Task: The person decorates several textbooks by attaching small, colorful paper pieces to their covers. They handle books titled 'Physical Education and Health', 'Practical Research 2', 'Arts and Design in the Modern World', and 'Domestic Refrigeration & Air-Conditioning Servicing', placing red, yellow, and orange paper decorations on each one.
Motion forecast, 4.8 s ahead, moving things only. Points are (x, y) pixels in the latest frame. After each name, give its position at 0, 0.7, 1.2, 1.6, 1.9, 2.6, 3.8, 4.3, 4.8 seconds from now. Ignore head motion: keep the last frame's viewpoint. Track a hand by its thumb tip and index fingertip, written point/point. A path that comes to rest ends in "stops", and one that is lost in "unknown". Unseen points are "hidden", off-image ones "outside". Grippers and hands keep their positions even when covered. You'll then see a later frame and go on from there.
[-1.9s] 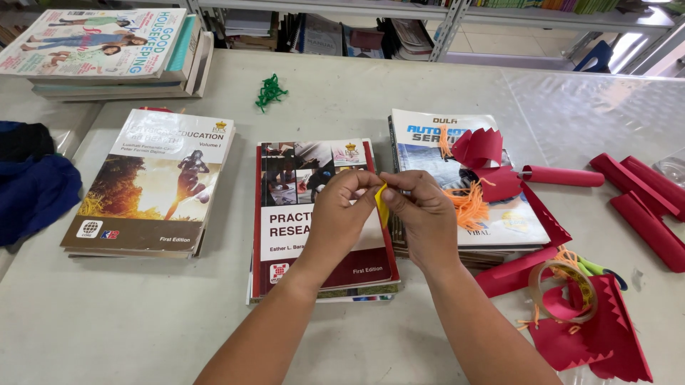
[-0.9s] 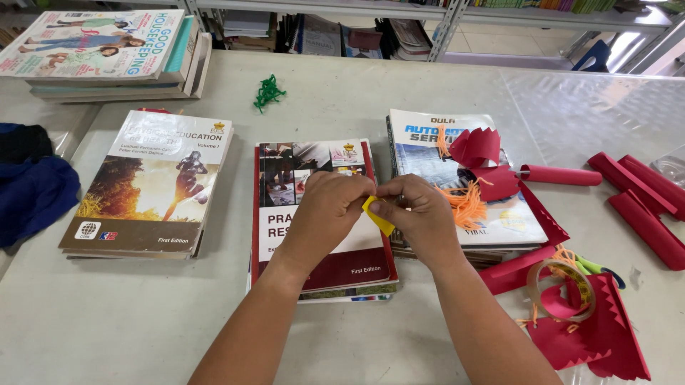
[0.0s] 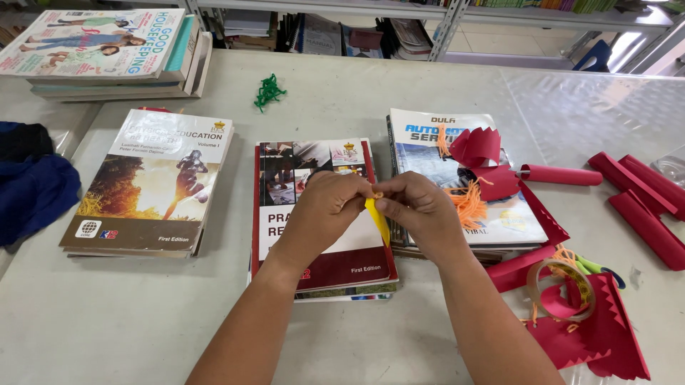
yellow paper bookmark: (379, 220) (369, 221) (363, 201) (363, 209) (376, 238) (353, 243) (372, 255) (372, 239) (375, 224)
left hand: (366, 201)/(368, 198) (363, 195)/(369, 177) (360, 182)/(352, 203) (368, 194)/(374, 193) (376, 204)/(382, 201) (372, 207)/(380, 206) (376, 213)/(381, 208) (375, 202)/(381, 201) (371, 190)/(377, 195)
right hand: (379, 203)/(377, 194) (390, 189)/(391, 190) (389, 200)/(390, 197) (392, 208)/(384, 196) (382, 198)/(392, 191) (374, 215)/(389, 201) (382, 211)/(388, 210) (380, 205)/(390, 185) (379, 207)/(386, 183)

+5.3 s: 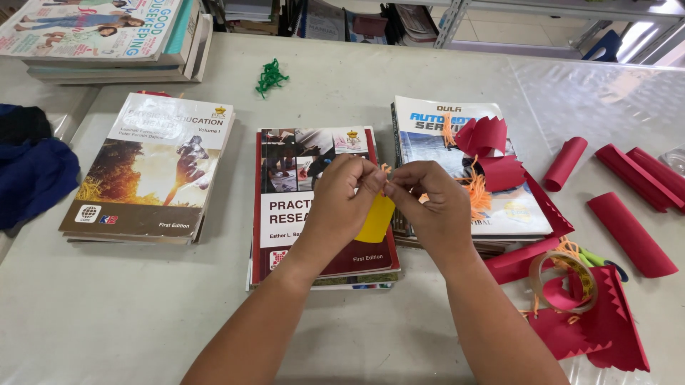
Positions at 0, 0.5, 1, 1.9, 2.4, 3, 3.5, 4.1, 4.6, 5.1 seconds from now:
yellow paper bookmark: (376, 219) (388, 213) (379, 215) (379, 200) (380, 212) (375, 211) (374, 204) (372, 208) (372, 202) (367, 197)
knotted orange yarn strand: (385, 171) (384, 178) (382, 185) (387, 183) (388, 183) (386, 186) (388, 180) (380, 191) stops
left hand: (385, 173)/(378, 178) (390, 181)/(378, 183) (376, 177)/(383, 181) (380, 171)/(382, 183) (385, 171)/(388, 180) (386, 171)/(378, 183) (383, 172)/(376, 184) (383, 174)/(371, 186) (380, 170)/(365, 183) (371, 165)/(360, 173)
right hand: (388, 186)/(399, 176) (398, 184)/(392, 178) (388, 184)/(394, 172) (411, 171)/(410, 163) (396, 176)/(396, 177) (374, 198)/(391, 184) (398, 181)/(401, 184) (380, 201)/(386, 179) (396, 183)/(396, 185) (408, 189)/(401, 193)

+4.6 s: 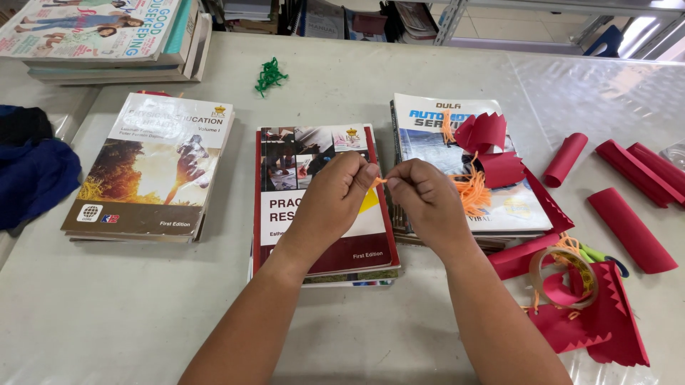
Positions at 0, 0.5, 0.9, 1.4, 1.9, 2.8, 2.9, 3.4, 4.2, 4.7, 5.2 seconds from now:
yellow paper bookmark: (369, 200) (363, 195) (364, 206) (363, 209) (354, 217) (356, 209) (356, 208) (352, 199) (392, 213) (396, 215) (400, 213)
knotted orange yarn strand: (380, 182) (378, 184) (385, 188) (385, 183) (385, 179) (390, 181) (386, 185) (382, 166) (419, 172) (408, 176) (405, 172)
left hand: (376, 168)/(362, 181) (367, 163)/(356, 171) (376, 181)/(365, 181) (380, 185)/(369, 183) (392, 207)/(378, 168) (384, 204)/(381, 196) (381, 203)/(377, 196) (368, 175)/(366, 174) (377, 197)/(357, 177) (337, 273)/(330, 262) (332, 271)/(324, 267)
right hand: (393, 181)/(394, 183) (405, 187)/(398, 191) (408, 177)/(404, 182) (370, 199)/(377, 183) (383, 188)/(383, 183) (391, 189)/(393, 186) (395, 183)/(395, 180) (383, 191)/(381, 185) (397, 179)/(402, 177) (388, 184)/(407, 175) (396, 182)/(416, 179)

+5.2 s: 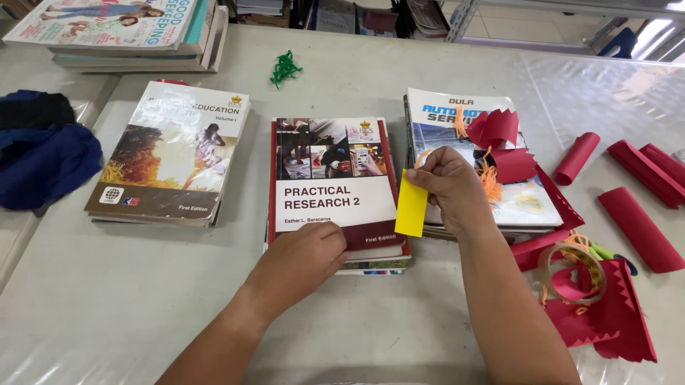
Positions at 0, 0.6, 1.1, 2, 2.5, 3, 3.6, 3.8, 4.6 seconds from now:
yellow paper bookmark: (412, 203) (338, 158) (305, 137) hidden hidden hidden hidden hidden hidden
knotted orange yarn strand: (422, 159) (334, 125) (314, 120) (277, 112) (277, 112) (277, 112) (280, 118) (268, 114) hidden
Practical Research 2 textbook: (336, 186) (307, 185) (290, 178) (320, 181) (328, 194) stops
left hand: (346, 256)/(338, 252) (216, 209)/(181, 187) (197, 204)/(171, 186) (240, 210)/(238, 167) (298, 219)/(266, 177) (312, 228)/(281, 185) stops
right hand: (409, 172)/(428, 169) (330, 135)/(344, 129) (310, 126)/(309, 113) (370, 75)/(369, 72) (325, 194)/(345, 144) (311, 126)/(314, 118) (289, 111)/(291, 112) (283, 107)/(299, 107) (280, 113)/(290, 117)

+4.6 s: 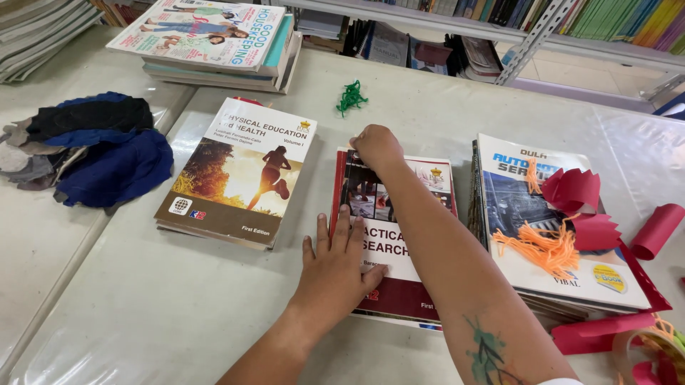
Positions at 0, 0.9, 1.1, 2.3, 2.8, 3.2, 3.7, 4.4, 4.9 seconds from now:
knotted orange yarn strand: hidden (367, 151) (367, 151) (223, 91) (239, 98) (244, 96) (234, 96) (253, 97) (253, 97)
Practical Research 2 textbook: (394, 231) (394, 236) (392, 233) (241, 172) (247, 175) (249, 173) (242, 174) (248, 174) (270, 176)
left hand: (383, 270)/(356, 220) (379, 265)/(334, 211) (369, 265)/(327, 233) (200, 190)/(193, 169) (198, 188)/(181, 172) (194, 179)/(180, 178) (187, 180)/(177, 177) (184, 178)/(177, 175) (393, 238)/(394, 209)
right hand: (352, 141)/(360, 146) (405, 269)/(445, 215) (401, 266)/(433, 219) (380, 276)/(400, 225) (278, 219)/(308, 181) (276, 209)/(298, 169) (283, 205)/(304, 159) (303, 197)/(318, 169) (517, 233)/(515, 217)

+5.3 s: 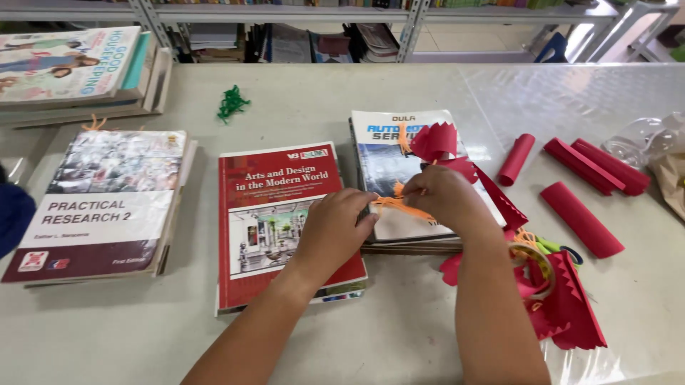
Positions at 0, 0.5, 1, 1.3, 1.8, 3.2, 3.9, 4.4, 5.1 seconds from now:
loose orange yarn strand: hidden hidden (378, 196) (374, 197) (368, 202) (360, 191) (340, 196) (335, 219) (281, 193)
red paper piece with zigzag edge: (460, 170) (460, 170) (460, 170) (460, 170) (460, 170) (460, 170) (450, 164) (475, 160) (320, 202)
left hand: (377, 217)/(375, 196) (380, 206)/(374, 185) (375, 208)/(368, 189) (374, 209)/(369, 190) (370, 205)/(365, 198) (372, 199)/(366, 168) (322, 172)/(330, 174) (324, 173)/(331, 178) (300, 194)/(301, 190)
right hand: (410, 200)/(409, 190) (408, 186)/(407, 183) (385, 200)/(383, 188) (387, 195)/(388, 190) (379, 204)/(380, 198) (368, 193)/(368, 193) (458, 158)/(475, 135) (485, 155)/(493, 134) (339, 204)/(342, 181)

